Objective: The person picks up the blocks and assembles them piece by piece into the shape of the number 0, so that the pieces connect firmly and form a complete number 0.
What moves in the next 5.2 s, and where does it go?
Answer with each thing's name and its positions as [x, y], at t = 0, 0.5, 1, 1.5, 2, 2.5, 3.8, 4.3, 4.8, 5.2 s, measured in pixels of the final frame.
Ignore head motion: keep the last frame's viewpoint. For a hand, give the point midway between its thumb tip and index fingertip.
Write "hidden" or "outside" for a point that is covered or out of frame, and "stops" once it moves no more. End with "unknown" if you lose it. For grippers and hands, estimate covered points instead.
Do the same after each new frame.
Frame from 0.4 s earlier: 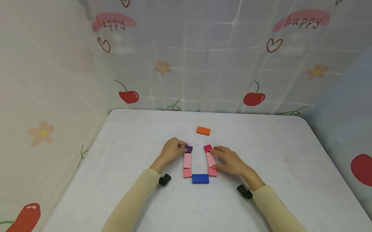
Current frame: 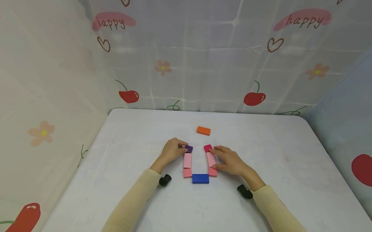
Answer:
orange rectangular block: [203, 131] [203, 131] [203, 131] [203, 131] [203, 131] [203, 131] [204, 131] [203, 132] [203, 136] [201, 138]
left hand: [189, 147] [190, 148] [190, 147] [191, 159] stops
right hand: [212, 159] [212, 159] [213, 159] [212, 158] [213, 159] [213, 157] [210, 128] [210, 131] [209, 134] [208, 136]

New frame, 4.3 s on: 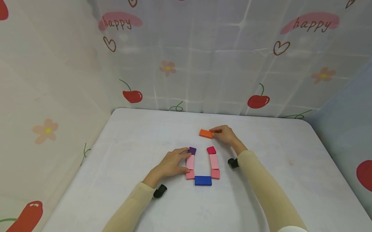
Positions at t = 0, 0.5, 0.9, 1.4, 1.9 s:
orange rectangular block: [206, 134] [206, 137] [204, 140] [202, 143] [202, 144]
right hand: [213, 132] [212, 136] [211, 138] [209, 140] [208, 141]

